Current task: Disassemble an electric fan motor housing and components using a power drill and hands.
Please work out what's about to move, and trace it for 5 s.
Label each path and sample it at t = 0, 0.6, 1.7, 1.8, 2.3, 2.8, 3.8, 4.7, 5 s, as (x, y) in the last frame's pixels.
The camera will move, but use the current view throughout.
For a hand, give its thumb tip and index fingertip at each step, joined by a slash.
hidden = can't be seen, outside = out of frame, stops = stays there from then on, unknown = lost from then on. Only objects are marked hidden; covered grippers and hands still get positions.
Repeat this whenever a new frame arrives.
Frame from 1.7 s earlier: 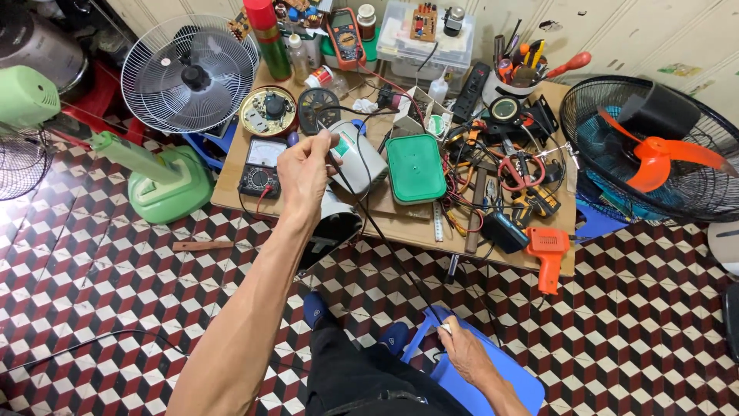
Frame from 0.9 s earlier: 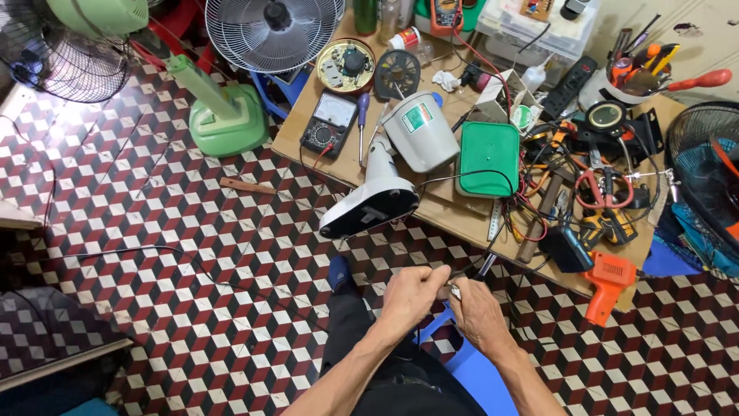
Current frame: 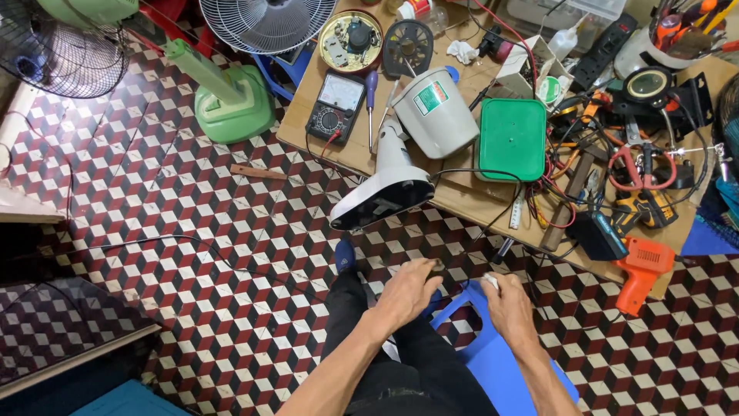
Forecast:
black power cord: (497, 220) (425, 253) stops
small crumpled white piece: (490, 281) (373, 245) (360, 243) (361, 244) (362, 247) (357, 243) (343, 222) (345, 227) (343, 236)
left hand: (435, 278)/(430, 265) (322, 204)/(326, 216) (338, 195)/(354, 215) (338, 195)/(354, 215) (338, 193)/(355, 214) (326, 198)/(339, 216) (341, 200)/(353, 214) stops
right hand: (481, 284)/(485, 278) (372, 246)/(374, 242) (367, 236)/(371, 236) (367, 235)/(370, 235) (366, 237)/(364, 239) (363, 243)/(363, 240) (337, 218)/(343, 222) (347, 227)/(352, 230) (350, 232)/(350, 235)

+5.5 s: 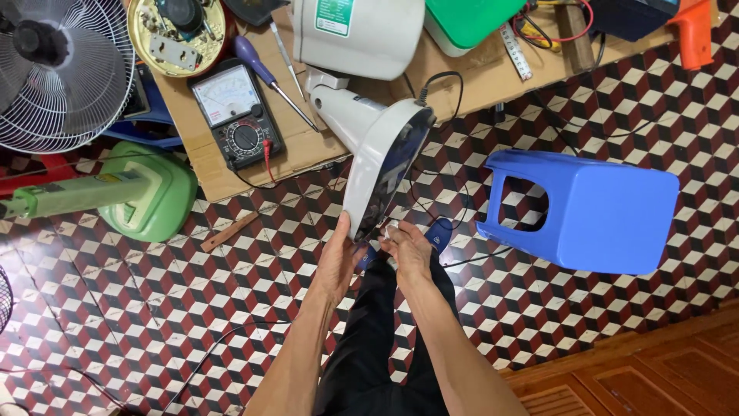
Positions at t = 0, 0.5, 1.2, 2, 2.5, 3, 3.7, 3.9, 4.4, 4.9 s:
small crumpled white piece: (389, 229) (388, 225) (419, 247) (404, 244) (342, 183) (246, 124) (181, 50) (170, 37) (162, 31) (162, 31)
left hand: (341, 216)/(363, 219) (344, 213)/(364, 217) (338, 254)/(352, 243) (384, 297)/(384, 280) (321, 237)/(317, 222) (188, 136)/(192, 129) (151, 31)/(147, 30) (141, 35)/(144, 25) (370, 189)/(357, 171) (384, 190)/(356, 162)
right hand: (390, 230)/(395, 224) (386, 226)/(388, 224) (428, 261)/(414, 249) (403, 268)/(389, 262) (344, 221)/(335, 210) (225, 137)/(234, 139) (376, 185)/(382, 173) (407, 172)/(403, 176) (462, 196)/(477, 157) (506, 207)/(507, 176)

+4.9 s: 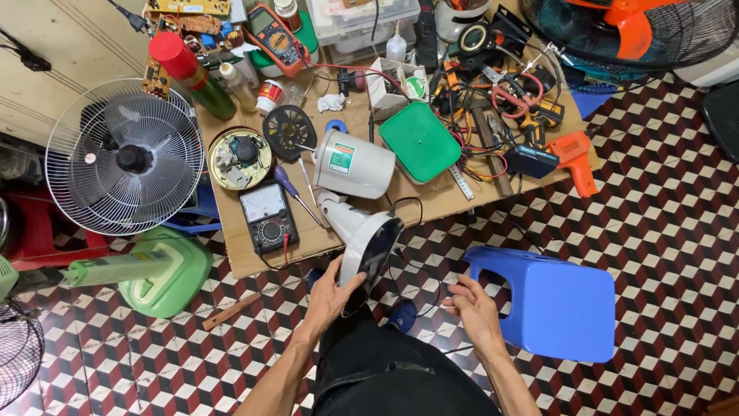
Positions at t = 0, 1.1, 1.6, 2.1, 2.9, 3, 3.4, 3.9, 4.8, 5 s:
grey wall fan body with motor and base: (353, 216) (368, 180) (407, 142) (441, 115) (434, 116) (433, 116) (432, 118) (429, 113) (427, 117) (425, 122)
yellow and black cordless drill: (536, 129) (536, 129) (536, 129) (536, 129) (536, 129) (536, 129) (536, 129) (536, 129) (540, 114) (549, 106)
orange soldering gun: (574, 157) (574, 157) (574, 157) (576, 148) (601, 122) stops
red-handled scissors: (515, 92) (515, 92) (515, 92) (515, 92) (516, 88) (511, 86) (497, 56) (467, 86) stops
left hand: (362, 276)/(344, 254) (385, 214)/(376, 218) (442, 162)/(426, 171) (467, 138)/(453, 147) (465, 136)/(448, 152) (465, 134)/(446, 149) (467, 135)/(445, 150) (466, 132)/(443, 150) (464, 136)/(445, 151) (465, 138)/(445, 153)
right hand: (456, 298)/(458, 274) (381, 132)/(378, 136) (534, 131)/(521, 139) (576, 165)/(593, 157) (531, 92)/(527, 99) (523, 90)/(519, 99) (496, 74)/(489, 77) (548, 91)/(547, 86) (522, 120)/(518, 126) (538, 119)/(539, 121)

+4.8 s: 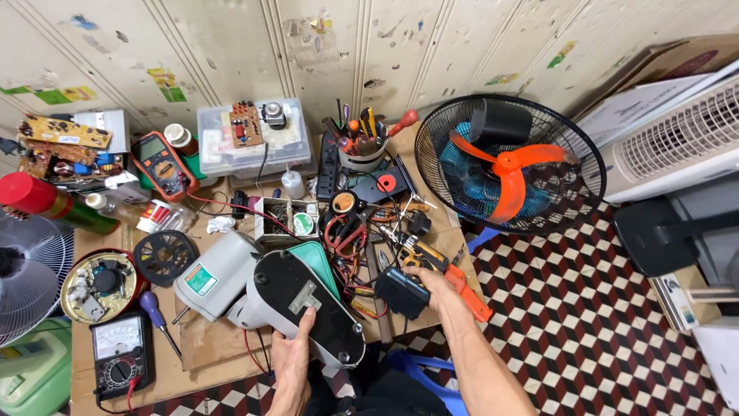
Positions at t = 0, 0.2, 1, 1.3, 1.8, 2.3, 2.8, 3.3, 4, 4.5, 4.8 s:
grey wall fan body with motor and base: (268, 294) (267, 297) (262, 304) (262, 305) (263, 307) (262, 305) (256, 305) (257, 303) (258, 293) (263, 289) (264, 288)
yellow and black cordless drill: (423, 263) (425, 262) (502, 278) (423, 269) (370, 256) (365, 246) (354, 234) (356, 234) (369, 234) stops
left hand: (311, 310)/(303, 314) (312, 312)/(304, 315) (311, 316)/(254, 326) (311, 320)/(252, 319) (314, 324)/(258, 318) (315, 326)/(259, 315) (315, 326)/(257, 314) (297, 309)/(248, 307) (272, 288)/(261, 277) stops
right hand: (404, 269)/(403, 272) (412, 275)/(416, 275) (507, 278)/(481, 260) (401, 273)/(401, 258) (357, 277)/(354, 274) (349, 271)/(343, 265) (338, 263)/(333, 258) (344, 258)/(339, 255) (359, 253)/(353, 254) (362, 245)/(358, 248) (362, 245)/(358, 249)

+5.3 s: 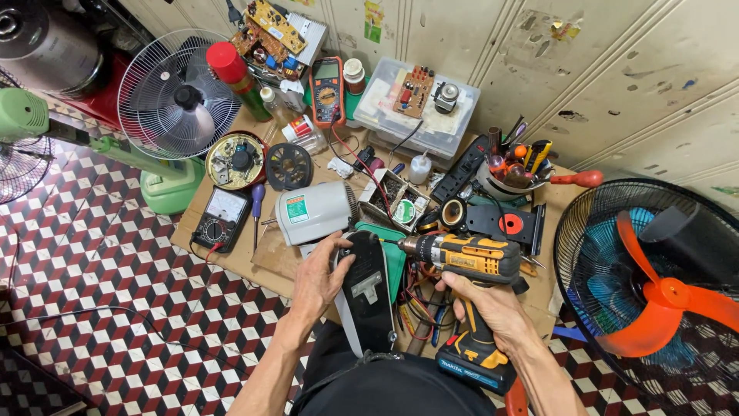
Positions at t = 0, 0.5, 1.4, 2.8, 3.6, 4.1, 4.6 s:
yellow and black cordless drill: (471, 273) (474, 273) (479, 274) (499, 282) hidden hidden (465, 282)
left hand: (352, 260)/(345, 243) (353, 261)/(347, 245) (358, 249)/(348, 232) (385, 243)/(374, 243) (218, 183)/(216, 179) (217, 178)/(209, 158) (227, 240)/(233, 233)
right hand: (448, 278)/(443, 272) (450, 276)/(446, 280) (454, 277)/(450, 276) (485, 281)/(473, 282) unknown

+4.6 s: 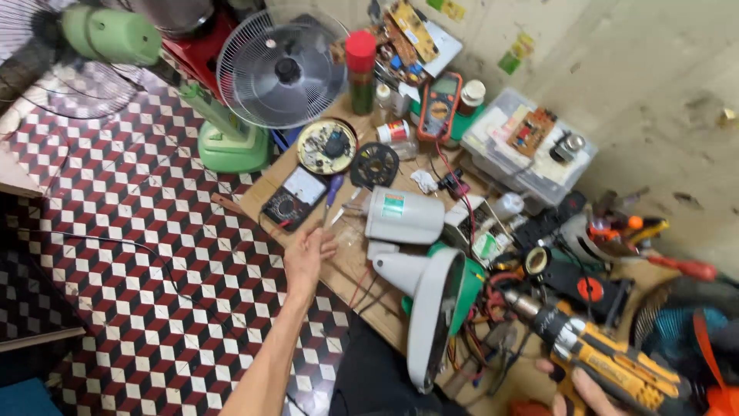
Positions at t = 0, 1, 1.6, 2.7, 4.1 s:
yellow and black cordless drill: (600, 361) (580, 410) (582, 413) stops
left hand: (317, 233)/(320, 226) (455, 385)/(429, 339) (453, 385)/(426, 334) (453, 386)/(428, 335) (448, 390)/(424, 335)
right hand: (567, 393)/(572, 362) (557, 414)/(540, 396) (559, 415)/(540, 395) outside/(542, 396) outside/(540, 400)

